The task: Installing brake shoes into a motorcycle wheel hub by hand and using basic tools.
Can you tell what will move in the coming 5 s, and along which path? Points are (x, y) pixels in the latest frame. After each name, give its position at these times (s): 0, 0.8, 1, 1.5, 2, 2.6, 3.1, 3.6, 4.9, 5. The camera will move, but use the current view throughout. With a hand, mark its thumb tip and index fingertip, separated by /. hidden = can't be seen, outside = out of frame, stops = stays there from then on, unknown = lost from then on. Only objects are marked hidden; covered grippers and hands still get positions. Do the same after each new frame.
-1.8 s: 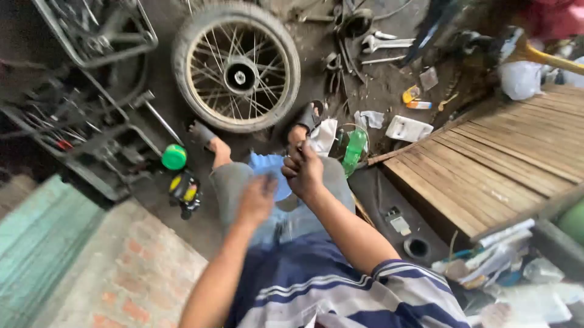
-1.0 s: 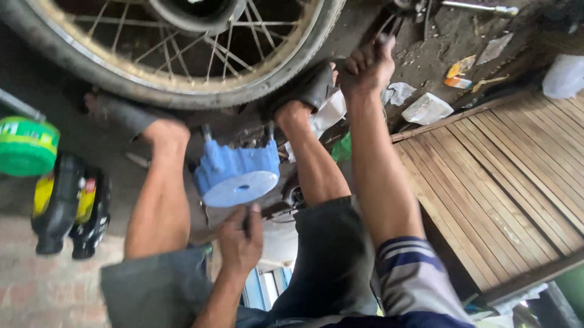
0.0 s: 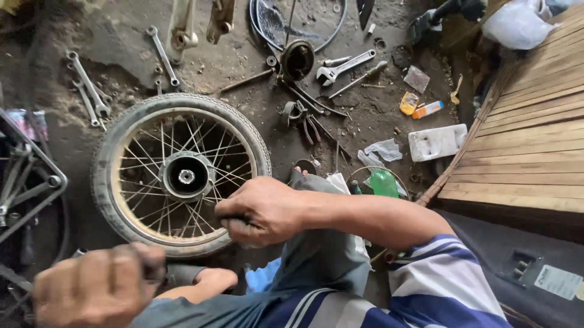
round drum brake backing plate with cable: (297, 59) (297, 59) (297, 59) (295, 55) (322, 113) (371, 159) (377, 159) (374, 159) (364, 159) (365, 159)
right hand: (228, 224)/(237, 223) (270, 190)/(273, 181) (328, 116)/(332, 115) (301, 61)/(304, 38) (330, 115)/(335, 105) (361, 132)/(351, 114) (366, 137)/(361, 119) (359, 131)/(356, 120) (348, 134)/(348, 124) (348, 134)/(348, 125)

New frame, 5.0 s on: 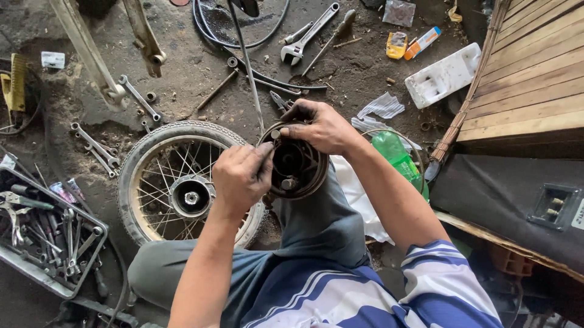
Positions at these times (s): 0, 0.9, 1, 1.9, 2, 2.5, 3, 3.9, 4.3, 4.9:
left hand: (269, 152)/(272, 148) (274, 150)/(277, 145) (276, 153)/(279, 148) (261, 120)/(264, 122) (268, 137)/(275, 136) (270, 146)/(271, 146) (276, 142)/(278, 138) (277, 142)/(281, 135) (275, 142)/(281, 135) (256, 121)/(256, 117)

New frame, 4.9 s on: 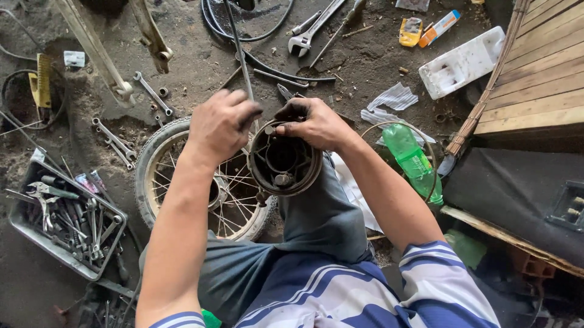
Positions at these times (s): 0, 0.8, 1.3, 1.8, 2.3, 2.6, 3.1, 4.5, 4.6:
left hand: (254, 115)/(255, 111) (259, 139)/(256, 137) (276, 133)/(280, 133) (257, 147)/(255, 144) (274, 128)/(278, 129) (261, 166)/(268, 149) (244, 128)/(248, 125) (260, 157)/(265, 153) (258, 156)/(264, 153)

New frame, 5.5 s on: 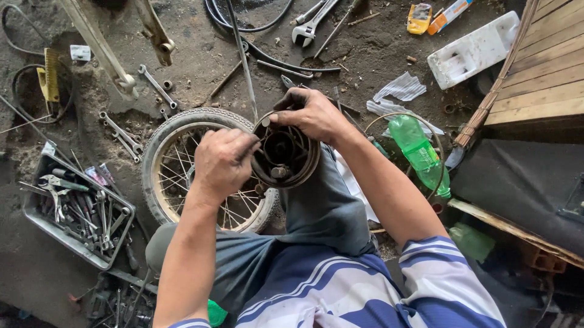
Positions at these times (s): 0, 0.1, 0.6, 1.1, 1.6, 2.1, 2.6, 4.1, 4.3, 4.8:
round drum brake backing plate with cable: (285, 149) (283, 150) (280, 150) (273, 151) (275, 149) (274, 150) (275, 154) (272, 156) (275, 155) (277, 155)
left hand: (258, 145)/(256, 144) (253, 139)/(250, 139) (246, 111)/(247, 106) (241, 137)/(251, 126) (243, 140)/(248, 134) (247, 95)/(244, 98) (265, 121)/(271, 123) (256, 133)/(253, 132) (256, 130)/(255, 125) (255, 123)/(256, 124)

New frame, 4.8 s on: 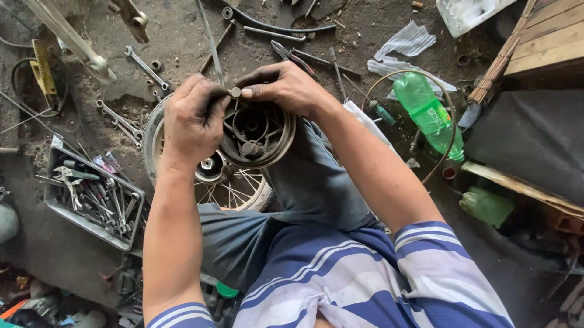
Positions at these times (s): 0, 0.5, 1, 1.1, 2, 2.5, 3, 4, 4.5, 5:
round drum brake backing plate with cable: (255, 128) (253, 127) (252, 130) (254, 127) (259, 111) (283, 103) (321, 68) (300, 104) (361, 109) (283, 99)
pair of curved brake shoes with springs: hidden hidden hidden hidden hidden hidden (226, 148) (254, 101) (268, 95) (216, 96)
left hand: (224, 93)/(225, 94) (228, 89)/(229, 92) (227, 100)/(224, 104) (223, 99)/(222, 103) (231, 95)/(241, 89) (191, 106)/(170, 91) (287, 125)/(286, 133) (277, 105)/(268, 100) (281, 105)/(288, 100) (248, 112)/(240, 100)
right hand: (242, 96)/(235, 83) (235, 100)/(235, 89) (226, 108)/(228, 99) (228, 107)/(229, 100) (240, 107)/(232, 96) (262, 91)/(258, 77) (289, 44)/(290, 41) (328, 66)/(333, 34) (411, 64)/(427, 45) (387, 112)/(405, 63)

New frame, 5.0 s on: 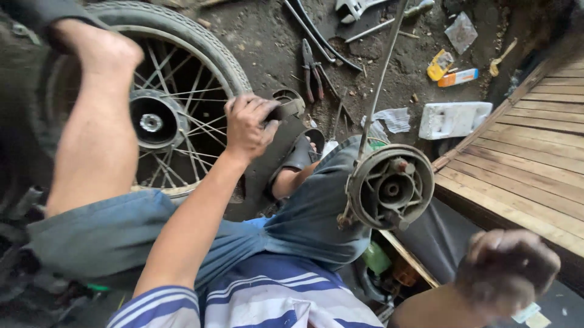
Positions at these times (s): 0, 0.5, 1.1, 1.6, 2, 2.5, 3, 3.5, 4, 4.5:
pair of curved brake shoes with springs: (285, 107) (188, 246) (226, 227) (242, 213) (236, 227) (230, 246) (222, 239) (213, 251) (222, 249) outside
left hand: (279, 121)/(278, 104) (214, 233)/(197, 218) (235, 254)/(244, 245) (241, 222)/(236, 203) (220, 225)/(230, 233) (211, 238)/(221, 234) (205, 223)/(212, 220) (188, 242)/(198, 232) (208, 227)/(209, 223) (276, 324)/(273, 294)
right hand: (520, 288)/(529, 249) (262, 207)/(224, 183) (261, 189)/(263, 181) (276, 181)/(270, 175) (268, 187)/(258, 185) (246, 221)/(247, 194) (245, 211)/(238, 201) (241, 220)/(224, 213) (256, 217)/(238, 194) (304, 267)/(280, 274)

